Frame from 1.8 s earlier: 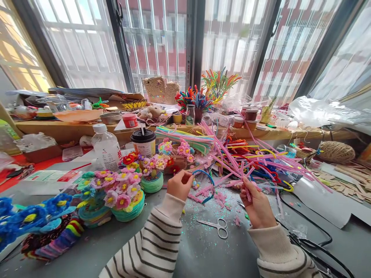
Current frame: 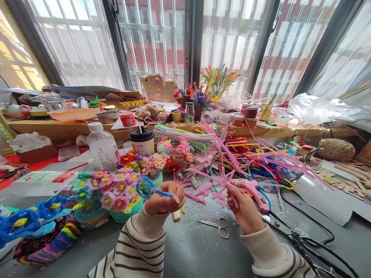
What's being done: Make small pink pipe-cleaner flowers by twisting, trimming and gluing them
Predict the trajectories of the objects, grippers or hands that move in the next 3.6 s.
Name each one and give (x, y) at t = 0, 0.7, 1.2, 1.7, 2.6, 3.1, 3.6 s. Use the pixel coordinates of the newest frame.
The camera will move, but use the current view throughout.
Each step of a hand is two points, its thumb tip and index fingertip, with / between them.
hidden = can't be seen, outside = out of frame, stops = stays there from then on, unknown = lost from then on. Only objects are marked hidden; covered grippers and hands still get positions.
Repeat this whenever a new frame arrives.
light blue pipe cleaner with curled end: (152, 188) (153, 220) (149, 217) (180, 209) (142, 204) (147, 211) (147, 211)
pink pipe-cleaner star: (225, 183) (225, 183) (224, 183) (232, 181) (236, 181) (212, 194) (207, 187)
left hand: (173, 202)/(173, 205) (178, 197)/(178, 198) (178, 199)/(175, 200) (197, 192)/(195, 195) (182, 185)/(183, 184) (201, 202)/(203, 195) (197, 196)/(196, 204)
right hand: (229, 184)/(229, 186) (228, 185)/(228, 187) (228, 186)/(228, 188) (235, 182)/(235, 184) (238, 181)/(239, 184) (213, 194)/(213, 197) (267, 177)/(265, 173)

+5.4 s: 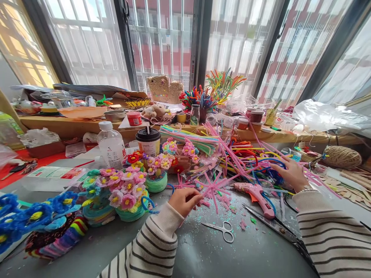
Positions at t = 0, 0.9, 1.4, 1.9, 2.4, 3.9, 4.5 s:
pink pipe-cleaner star: (212, 188) (207, 196) (206, 198) (210, 197) (217, 191) (216, 199) (217, 199)
long pink pipe cleaner: hidden (195, 224) (200, 233) (206, 227) (213, 224) (207, 240) (206, 239)
dark blue pipe cleaner: (275, 161) (279, 169) stops
left hand: (204, 196)/(203, 204) (204, 193)/(202, 188) (207, 199)/(204, 197) (208, 203)/(206, 208) (214, 207)/(210, 209) (209, 204)/(217, 188) (215, 211)/(219, 188)
right hand: (276, 163)/(273, 162) (208, 202)/(205, 209) (209, 201)/(206, 207) (212, 199)/(208, 203) (220, 193)/(218, 191) (208, 204)/(207, 208) (210, 202)/(208, 206)

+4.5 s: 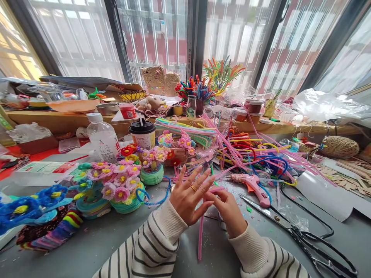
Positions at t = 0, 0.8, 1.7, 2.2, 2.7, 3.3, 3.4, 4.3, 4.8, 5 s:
pink pipe-cleaner star: (212, 190) (204, 187) stops
long pink pipe cleaner: (201, 228) (215, 213) (219, 227) (218, 224) (218, 221) (217, 226) (218, 228) (216, 226) (216, 225) (215, 229)
left hand: (210, 202)/(214, 178) (201, 188)/(201, 187) (204, 189)/(201, 192) (205, 190)/(200, 192) (204, 188)/(203, 188) stops
right hand: (205, 192)/(203, 197) (211, 188)/(208, 190) (215, 189)/(211, 190) (212, 191)/(211, 189) (215, 193)/(212, 186) (210, 198)/(202, 188) (210, 198)/(201, 188) (212, 197)/(203, 191) (214, 193)/(207, 185) (214, 194)/(206, 187)

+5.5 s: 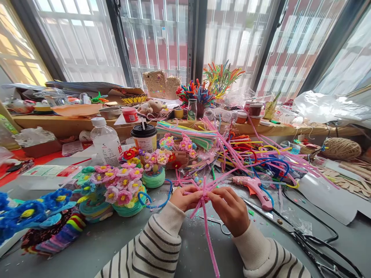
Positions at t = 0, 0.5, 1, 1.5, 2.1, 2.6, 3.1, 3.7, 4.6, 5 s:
long pink pipe cleaner: (209, 236) (214, 236) (211, 229) (210, 227) (210, 234) (209, 237) (211, 236) (207, 237) (209, 231) (210, 239)
left hand: (206, 192)/(203, 192) (206, 194)/(201, 194) (206, 195)/(204, 195) (205, 197)/(208, 196) (206, 194)/(202, 197) (207, 200)/(211, 201) (206, 194)/(202, 199) (205, 199)/(208, 200) (206, 192)/(203, 195) (205, 192)/(201, 194)
right hand: (214, 199)/(207, 195) (212, 198)/(207, 195) (211, 198)/(212, 201) (212, 196)/(216, 205) (212, 200)/(208, 199) (212, 198)/(217, 207) (214, 200)/(207, 196) (210, 201)/(214, 208) (211, 195)/(211, 202) (209, 199)/(210, 203)

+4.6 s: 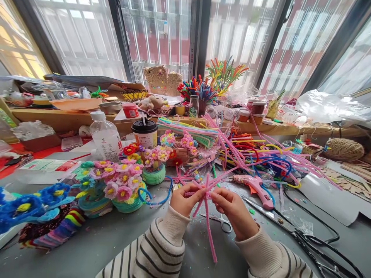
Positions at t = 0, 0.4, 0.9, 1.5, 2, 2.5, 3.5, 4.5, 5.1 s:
pink pipe-cleaner star: (206, 192) (205, 192) (205, 192) (207, 191) (206, 192) (208, 193) (210, 188) (210, 194) (212, 198)
long pink pipe cleaner: (209, 229) (210, 237) (211, 236) (214, 237) (218, 232) (224, 236) (212, 232) (190, 231) (188, 238)
left hand: (207, 190)/(203, 192) (206, 190)/(201, 192) (206, 190)/(201, 192) (205, 189)/(201, 192) (209, 192)/(205, 193) (210, 193)/(208, 195) (212, 194)/(210, 196) (212, 192)/(210, 203) (217, 201)/(210, 207)
right hand: (212, 193)/(212, 200) (210, 197)/(211, 200) (208, 200)/(211, 202) (211, 196)/(212, 204) (212, 195)/(214, 202) (215, 195)/(212, 202) (217, 188)/(213, 192) (215, 192)/(213, 197) (213, 195)/(213, 199)

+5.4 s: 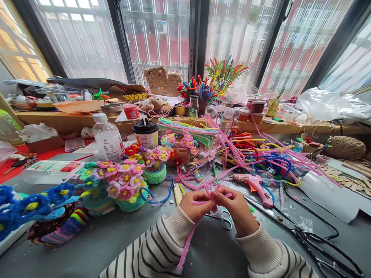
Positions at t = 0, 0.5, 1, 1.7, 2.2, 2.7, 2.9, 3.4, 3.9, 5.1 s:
pink pipe-cleaner star: (212, 197) (212, 198) (209, 195) (207, 191) (207, 191) (207, 190) (208, 193) (207, 192) (207, 190) (209, 193)
long pink pipe cleaner: (190, 237) (189, 234) (188, 230) (187, 228) (191, 224) (190, 223) (190, 224) (189, 224) (189, 224) (192, 240)
left hand: (220, 202)/(216, 209) (217, 199)/(211, 207) (212, 193)/(209, 201) (210, 191)/(205, 197) (208, 190)/(206, 189) (208, 190)/(204, 188) (207, 190)/(203, 189) (207, 190)/(204, 190) (207, 190)/(202, 189) (208, 196)/(209, 198)
right hand: (213, 193)/(216, 202) (218, 188)/(214, 194) (220, 187)/(217, 190) (219, 189)/(216, 187) (216, 190)/(215, 184) (216, 194)/(212, 190) (216, 197)/(210, 196) (214, 198)/(208, 198) (218, 197)/(208, 189) (213, 195)/(216, 201)

